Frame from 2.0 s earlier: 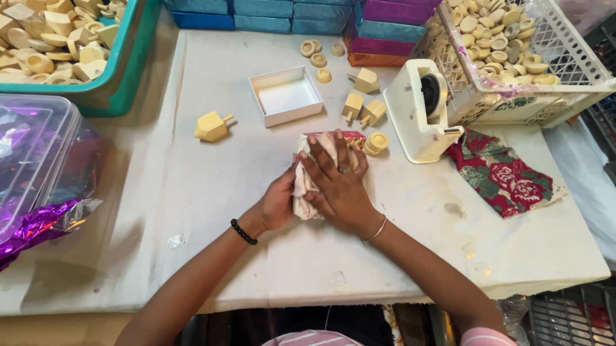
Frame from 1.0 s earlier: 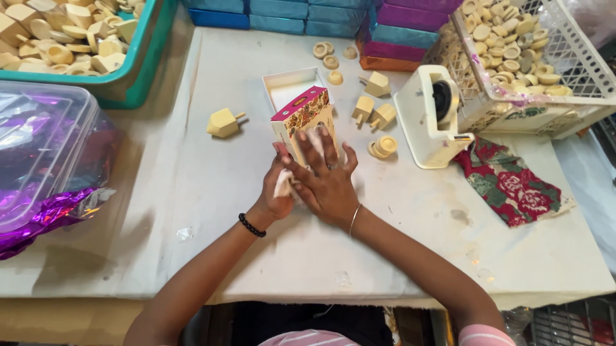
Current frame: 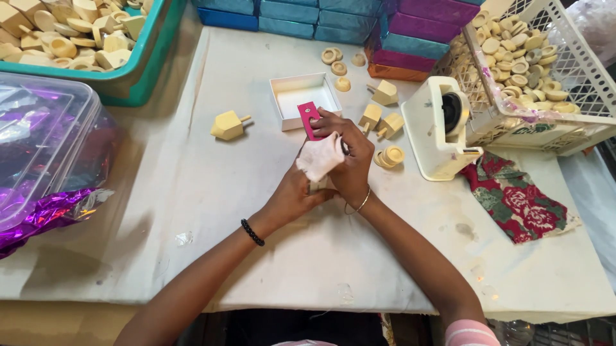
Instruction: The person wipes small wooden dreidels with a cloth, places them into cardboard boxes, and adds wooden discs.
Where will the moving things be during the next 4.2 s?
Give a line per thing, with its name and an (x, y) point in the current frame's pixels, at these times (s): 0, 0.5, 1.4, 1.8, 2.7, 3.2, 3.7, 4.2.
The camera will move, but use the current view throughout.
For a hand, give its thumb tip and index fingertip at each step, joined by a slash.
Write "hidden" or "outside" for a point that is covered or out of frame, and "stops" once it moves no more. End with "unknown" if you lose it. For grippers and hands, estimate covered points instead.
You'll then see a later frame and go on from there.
printed cardboard box lid with pink edge: (316, 139) (327, 130) (342, 146) (348, 156) (323, 143) (320, 160) (319, 131) (314, 127)
pale pink wiping cloth: (321, 157) (320, 142) (360, 115) (333, 113) (350, 124) (345, 124) (353, 141) (301, 166)
left hand: (336, 197)/(336, 157) (314, 187)/(329, 162) (316, 192)/(344, 165) (324, 195)/(349, 184) (326, 174)/(301, 125) (313, 171)/(314, 156) (315, 160)/(309, 148) (292, 154)/(312, 148)
right hand: (311, 143)/(319, 132) (316, 139)/(331, 84) (360, 102)/(345, 106) (343, 125)/(312, 127) (363, 117)/(359, 106) (351, 124)/(349, 112) (364, 116)/(355, 114) (300, 155)/(294, 119)

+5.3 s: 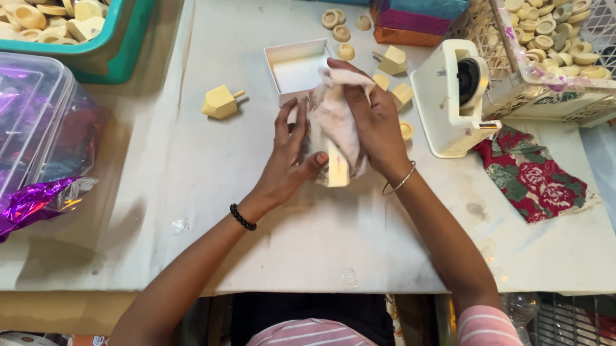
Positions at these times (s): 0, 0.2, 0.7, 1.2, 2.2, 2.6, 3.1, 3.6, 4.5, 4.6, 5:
printed cardboard box lid with pink edge: (329, 144) (316, 151) (309, 112) (310, 130) (319, 139) (309, 117) (287, 127) (272, 85) (171, 53) stops
white cardboard box tray: (301, 69) (301, 69) (301, 69) (301, 69) (301, 69) (301, 69) (301, 69) (301, 69) (301, 69) (301, 69) (306, 112)
pale pink wiping cloth: (339, 113) (324, 129) (322, 155) (318, 101) (321, 110) (314, 148) (325, 101) (353, 93) (358, 88) (359, 87) (360, 79)
left hand: (324, 155)/(301, 100) (300, 144)/(325, 124) (272, 113)/(313, 106) (271, 115)/(312, 107) (283, 119)/(314, 116) (273, 116)/(306, 112) (171, 88)/(183, 75) (238, 109)/(232, 67) (275, 124)/(281, 90) (270, 123)/(284, 88) (286, 117)/(289, 113)
right hand: (343, 83)/(330, 66) (327, 118)/(312, 78) (330, 154)/(318, 125) (335, 122)/(322, 95) (339, 127)/(320, 116) (319, 161)/(311, 151) (336, 115)/(332, 102) (362, 87)/(361, 65) (366, 88)/(365, 66) stops

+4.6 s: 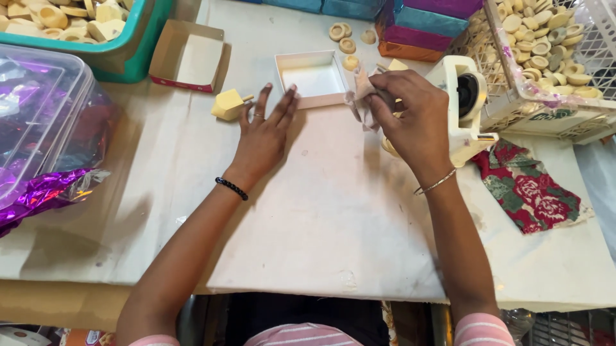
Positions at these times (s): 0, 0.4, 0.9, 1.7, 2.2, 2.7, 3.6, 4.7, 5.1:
white cardboard box tray: (312, 79) (318, 113) (322, 137) (331, 135) (342, 131) (336, 138) (317, 118) (328, 134) (333, 122)
pale pink wiping cloth: (366, 96) (367, 88) (344, 102) (317, 119) (327, 98) (335, 95) (289, 111) (350, 89) (290, 122)
left hand: (278, 128)/(293, 95) (294, 122)/(297, 119) (318, 153)/(292, 92) (313, 162)/(309, 130) (310, 164)/(309, 138) (314, 183)/(322, 128) (303, 164)/(297, 132) (308, 164)/(306, 138) (304, 166)/(304, 142)
right hand: (372, 97)/(373, 76) (375, 96)/(373, 76) (355, 113)/(346, 101) (321, 153)/(314, 126) (324, 132)/(313, 113) (341, 122)/(331, 105) (308, 154)/(294, 139) (348, 118)/(336, 101) (302, 164)/(288, 152)

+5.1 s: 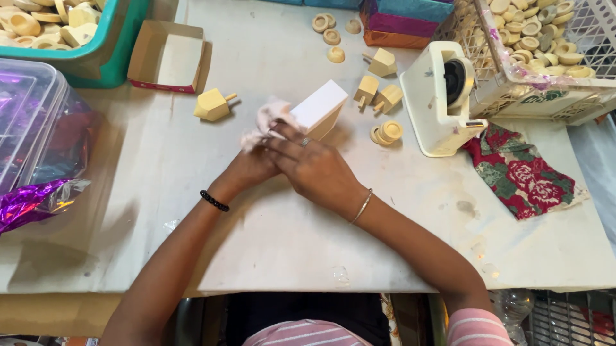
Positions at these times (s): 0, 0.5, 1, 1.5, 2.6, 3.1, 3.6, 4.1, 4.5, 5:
white cardboard box tray: (310, 117) (293, 133) (295, 134) (302, 123) (311, 142) (329, 126) (312, 135) (306, 154) (314, 128) (322, 132)
pale pink wiping cloth: (271, 120) (305, 81) (316, 85) (266, 130) (342, 98) (284, 124) (324, 82) (311, 95) (279, 127) (342, 75)
left hand: (292, 164)/(292, 139) (297, 160)/(291, 122) (304, 172)/(300, 144) (293, 170)/(294, 145) (313, 166)/(304, 141) (309, 167)/(300, 143) (314, 174)/(255, 88) (317, 176)/(310, 136) (314, 173)/(311, 147) (317, 172)/(309, 148)
right hand: (287, 162)/(272, 150) (321, 120)/(298, 106) (322, 113)/(312, 100) (290, 169)/(273, 160) (336, 127)/(324, 117) (301, 160)/(287, 148) (336, 108)/(327, 96) (324, 119)/(313, 109) (313, 150)/(291, 148) (346, 98)/(339, 87)

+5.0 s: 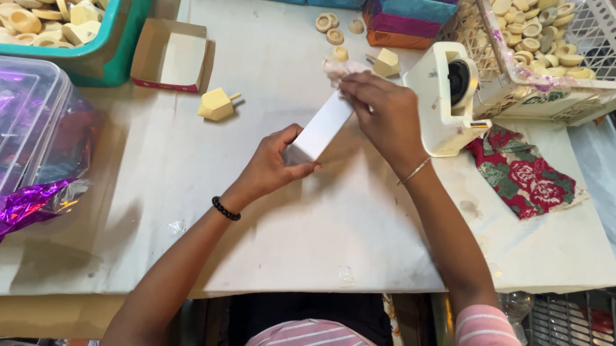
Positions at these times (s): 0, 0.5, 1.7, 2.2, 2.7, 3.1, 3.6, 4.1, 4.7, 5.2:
white cardboard box tray: (322, 129) (312, 105) (309, 115) (311, 120) (311, 116) (330, 123) (327, 142) (322, 144) (331, 134) (330, 127)
pale pink wiping cloth: (344, 71) (280, 113) (319, 142) (322, 102) (316, 126) (374, 74) (334, 129) (324, 133) (306, 126) (300, 135)
left hand: (318, 169)/(310, 145) (290, 135)/(294, 119) (275, 118)/(285, 109) (285, 127)/(294, 116) (282, 124)/(293, 114) (300, 153)/(313, 146) (321, 200)/(306, 122) (323, 185)/(296, 110) (308, 183)/(299, 117) (305, 171)/(301, 119)
right hand: (347, 95)/(341, 83) (305, 136)/(285, 116) (326, 150)/(330, 151) (332, 117)/(327, 103) (325, 132)/(325, 120) (381, 82)/(381, 69) (354, 117)/(342, 102) (326, 141)/(328, 128) (305, 153)/(302, 143) (305, 157)/(301, 150)

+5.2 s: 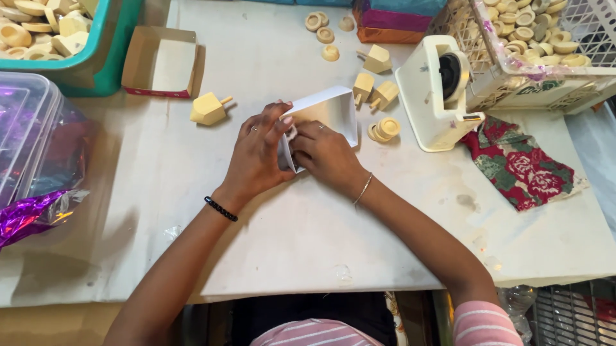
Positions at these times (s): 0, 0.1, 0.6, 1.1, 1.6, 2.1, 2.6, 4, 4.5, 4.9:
white cardboard box tray: (321, 125) (324, 128) (324, 129) (319, 132) (330, 132) (321, 128) (326, 118) (319, 135) (310, 123) (307, 109)
pale pink wiping cloth: (292, 135) (299, 154) (301, 144) (321, 143) (326, 158) (302, 191) (304, 145) (335, 98) (336, 104) (332, 105)
left hand: (298, 170)/(290, 118) (300, 171)/(295, 121) (302, 174)/(296, 123) (301, 177)/(302, 127) (298, 174)/(319, 146) (300, 164)/(304, 134) (303, 170)/(307, 132) (307, 181)/(303, 125) (300, 169)/(301, 127) (289, 140)/(297, 135)
right hand: (297, 156)/(294, 149) (296, 148)/(291, 136) (303, 136)/(300, 123) (331, 122)/(334, 113) (335, 149)/(340, 149) (300, 175)/(304, 177) (310, 120)/(298, 119) (337, 102)/(341, 86) (339, 107)/(341, 97) (329, 110)/(326, 110)

